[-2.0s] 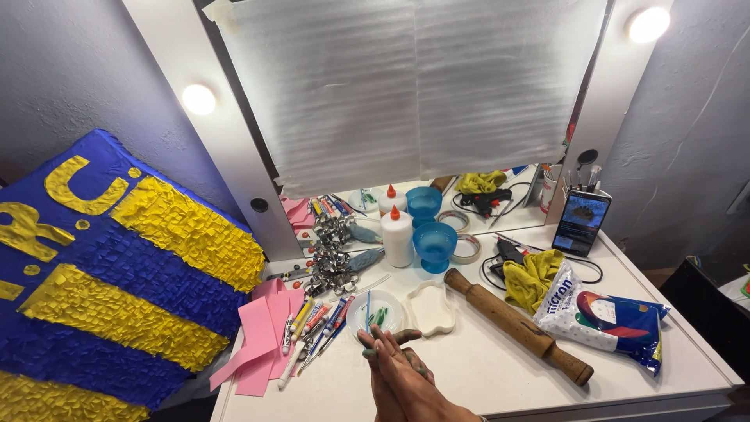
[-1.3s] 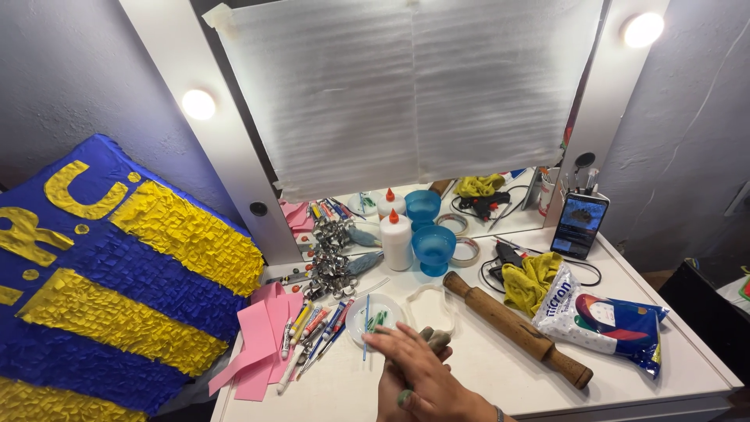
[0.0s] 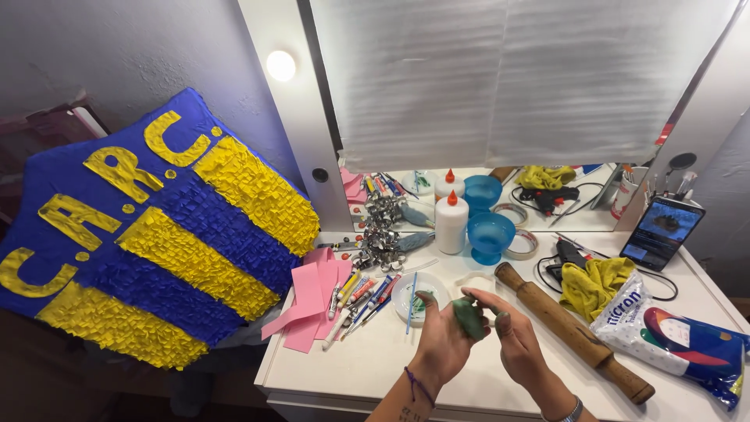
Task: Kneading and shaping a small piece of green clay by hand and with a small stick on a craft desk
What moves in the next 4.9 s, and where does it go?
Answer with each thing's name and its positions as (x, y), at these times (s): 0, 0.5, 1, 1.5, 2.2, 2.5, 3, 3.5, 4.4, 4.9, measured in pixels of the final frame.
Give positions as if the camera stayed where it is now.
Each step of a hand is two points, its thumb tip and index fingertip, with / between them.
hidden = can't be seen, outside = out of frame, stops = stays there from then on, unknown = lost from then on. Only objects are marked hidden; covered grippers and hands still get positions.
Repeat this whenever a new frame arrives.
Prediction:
green clay lump: (468, 316) (526, 311) (502, 310) (521, 310) (498, 325) (509, 329) (497, 328) (519, 345) (520, 352) (506, 337)
left hand: (416, 291)/(480, 296) (417, 294)/(491, 311) (446, 317)/(503, 305) (430, 316)/(488, 313) (486, 356)/(512, 319) (419, 322)/(489, 314) (480, 377)/(504, 323) (489, 395)/(503, 341) (478, 387)/(484, 335) (409, 298)/(454, 284)
right hand: (503, 316)/(466, 294) (577, 299)/(515, 293) (513, 332)/(494, 295) (543, 313)/(515, 281) (525, 323)/(491, 290) (533, 327)/(509, 279) (515, 338)/(489, 295) (540, 345)/(494, 308) (565, 323)/(491, 313) (522, 324)/(483, 299)

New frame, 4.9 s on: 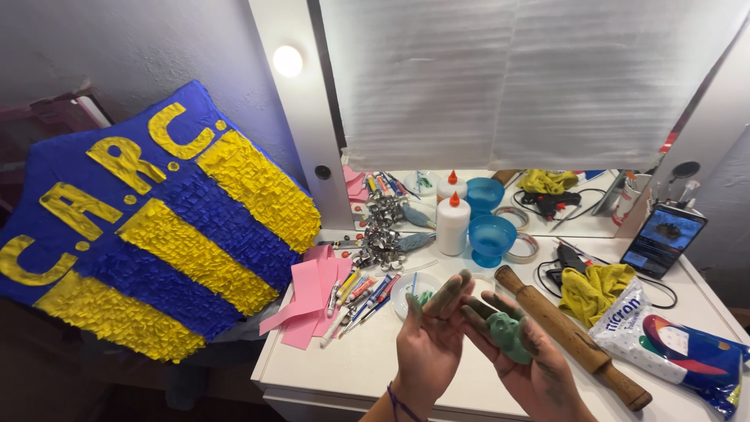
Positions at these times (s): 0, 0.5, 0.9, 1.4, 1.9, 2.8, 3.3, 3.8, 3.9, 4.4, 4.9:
green clay lump: (507, 335) (510, 338) (491, 340) (476, 326) (446, 345) (427, 327) (433, 326) (438, 324) (443, 325) (429, 321) (439, 326)
left hand: (412, 295)/(457, 281) (458, 313)/(457, 283) (495, 347)/(473, 323) (480, 330)/(474, 299) (416, 306)/(457, 296) (407, 294)/(407, 268) (465, 315)/(451, 273) (441, 300)/(432, 265) (442, 299)/(437, 269) (407, 286)/(414, 265) (467, 302)/(467, 275)
right hand: (525, 323)/(486, 297) (547, 308)/(485, 297) (563, 327)/(494, 287) (490, 337)/(489, 321) (455, 407)/(452, 336) (561, 344)/(470, 326) (464, 402)/(449, 346) (490, 381)/(443, 314) (469, 381)/(444, 312) (547, 339)/(461, 319) (491, 380)/(457, 318)

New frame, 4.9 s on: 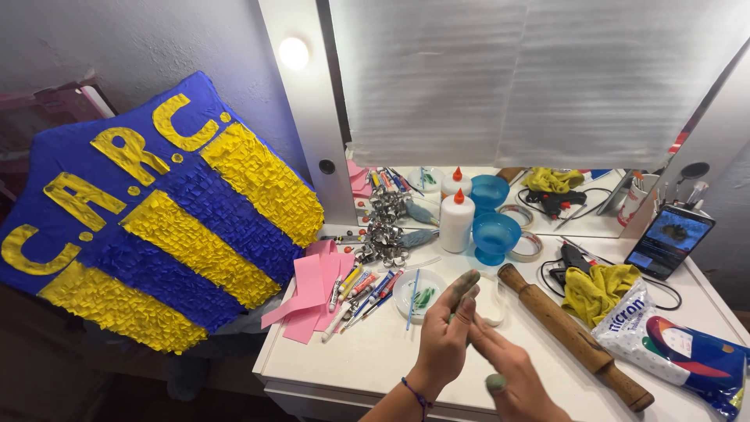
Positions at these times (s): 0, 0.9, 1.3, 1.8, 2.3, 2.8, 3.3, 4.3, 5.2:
green clay lump: (444, 323) (465, 334) (466, 329) (467, 321) (452, 312) (438, 303) (475, 312) hidden (343, 338)
left hand: (473, 300)/(473, 272) (452, 303)/(461, 275) (458, 287)/(458, 265) (470, 296)/(469, 268) (492, 301)/(495, 302) (418, 283)/(451, 280) (465, 290)/(437, 254) (451, 302)/(472, 288) (328, 303)/(343, 281)
right hand: (496, 379)/(462, 316) (456, 397)/(458, 314) (500, 336)/(485, 303) (537, 362)/(452, 314) (538, 356)/(450, 321) (562, 325)/(467, 320) (553, 352)/(467, 305) (481, 364)/(444, 294) outside/(382, 421)

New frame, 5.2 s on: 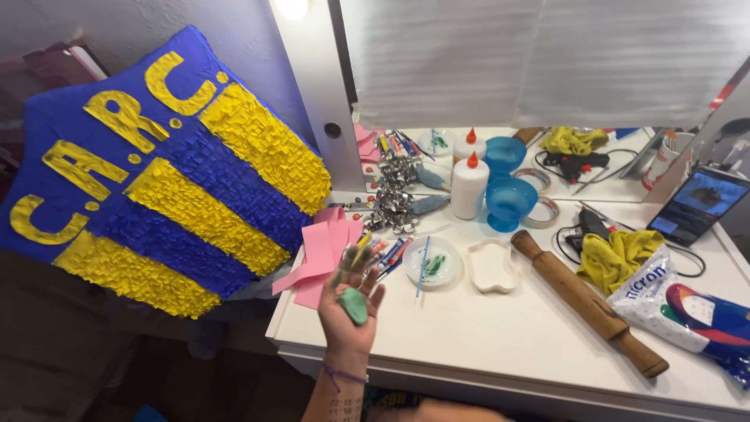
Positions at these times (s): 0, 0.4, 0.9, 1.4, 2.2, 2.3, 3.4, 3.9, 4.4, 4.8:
green clay lump: (353, 306) (365, 314) (363, 318) (355, 315) (465, 322) (470, 320) (464, 299) (472, 305) (486, 300) (465, 317)
yellow cloth: (615, 257) (615, 257) (615, 257) (615, 257) (623, 250) (621, 251) (658, 288) (672, 288) stops
left hand: (337, 272)/(351, 250) (351, 277)/(364, 257) (353, 284)/(364, 264) (347, 282)/(355, 266) (447, 294)/(465, 278) (446, 291)/(470, 275) (452, 285)/(466, 288) (478, 302)/(480, 291) (466, 292)/(479, 275) (453, 269)/(493, 271)
right hand: (410, 390)/(393, 384) (428, 391)/(402, 379) (428, 310)/(449, 314) (429, 367)/(428, 367) (595, 262)/(634, 254) (605, 258)/(625, 265) (706, 251)/outside (494, 322)/(498, 285) (496, 309)/(498, 283) (488, 316)/(475, 298)

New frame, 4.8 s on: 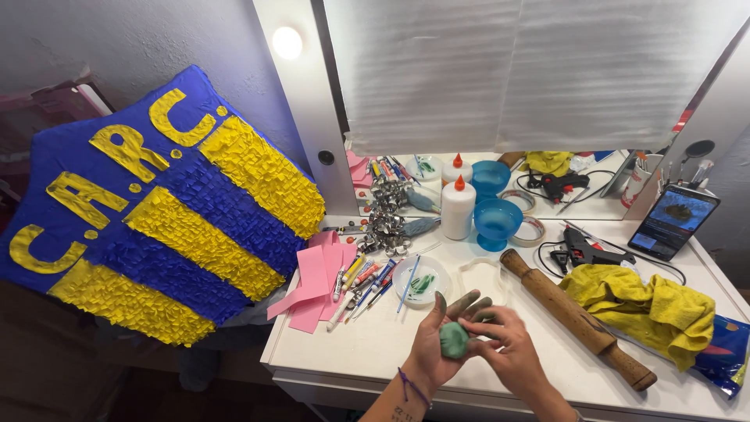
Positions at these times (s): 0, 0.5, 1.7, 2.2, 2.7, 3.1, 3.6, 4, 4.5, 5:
green clay lump: (454, 340) (477, 356) (482, 343) (479, 348) (460, 331) (486, 337) (476, 347) (475, 344) (493, 359) (484, 349)
left hand: (440, 293)/(478, 294) (459, 306)/(505, 305) (461, 293)/(517, 331) (446, 301)/(490, 303) (443, 299)/(455, 288) (478, 305)/(483, 284) (458, 298)/(495, 296) (444, 303)/(495, 299) (490, 324)/(510, 298) (451, 299)/(517, 303)
right hand: (475, 338)/(462, 321) (492, 327)/(451, 286) (475, 271)/(451, 269) (458, 273)/(454, 269) (470, 315)/(465, 301) (502, 292)/(481, 311) (477, 307)/(453, 287) (501, 285)/(480, 276) (495, 297)/(484, 275) (496, 278)/(485, 247)

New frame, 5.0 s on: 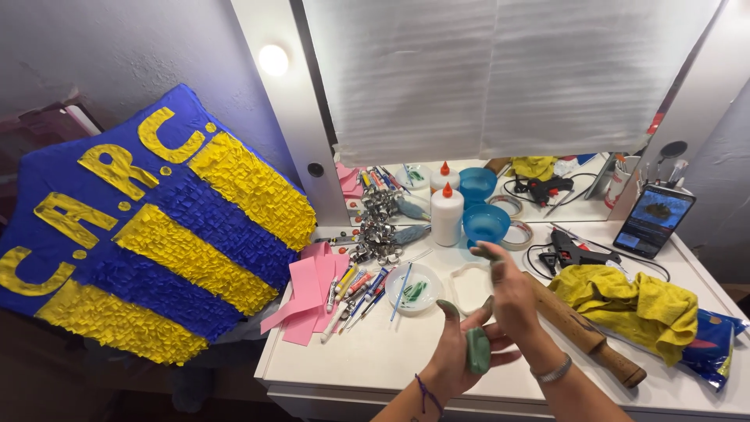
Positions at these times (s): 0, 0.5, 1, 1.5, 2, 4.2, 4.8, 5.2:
green clay lump: (477, 351) (479, 367) (467, 342) (488, 349) (484, 330) (451, 313) (457, 313) (460, 316)
left hand: (442, 302)/(508, 304) (436, 299)/(474, 285) (425, 290)/(479, 293) (483, 302)/(490, 294) (479, 300)/(475, 274) (449, 300)/(442, 284) (423, 287)/(467, 286) (413, 290)/(453, 293)
right hand: (485, 280)/(474, 250) (454, 327)/(431, 281) (496, 279)/(459, 259) (506, 269)/(500, 258) (508, 289)/(484, 265) unknown

